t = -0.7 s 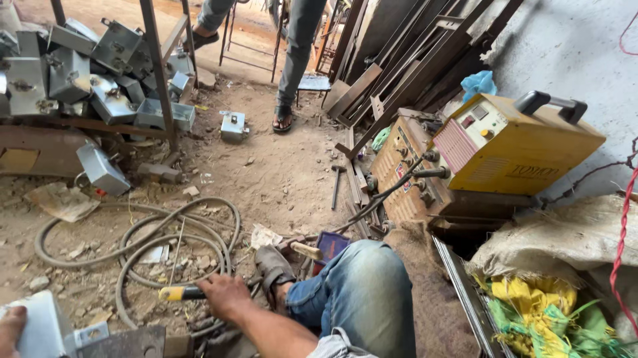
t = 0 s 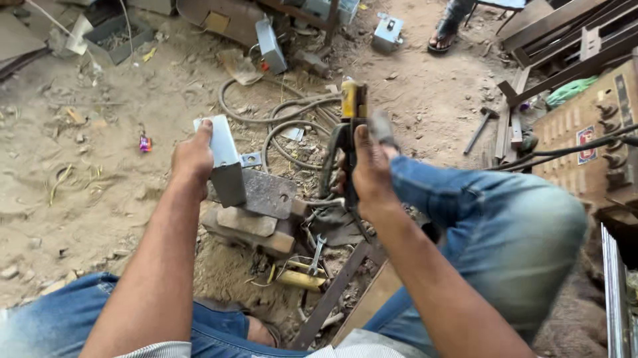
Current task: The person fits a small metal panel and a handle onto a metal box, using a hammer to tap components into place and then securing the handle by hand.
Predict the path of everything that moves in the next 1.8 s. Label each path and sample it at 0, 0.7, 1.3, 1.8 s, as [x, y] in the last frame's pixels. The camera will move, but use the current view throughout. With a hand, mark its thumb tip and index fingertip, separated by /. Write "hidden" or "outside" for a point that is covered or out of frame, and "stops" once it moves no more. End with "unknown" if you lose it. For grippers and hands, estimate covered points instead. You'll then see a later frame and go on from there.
yellow and black welding electrode holder: [353, 124] [325, 209] [306, 207] [309, 212]
left hand: [205, 126]/[213, 151] [196, 128]/[215, 145] [191, 139]/[214, 154] [189, 129]/[213, 149]
right hand: [360, 135]/[345, 151] [297, 238]/[312, 214] [287, 235]/[297, 216] [292, 240]/[301, 224]

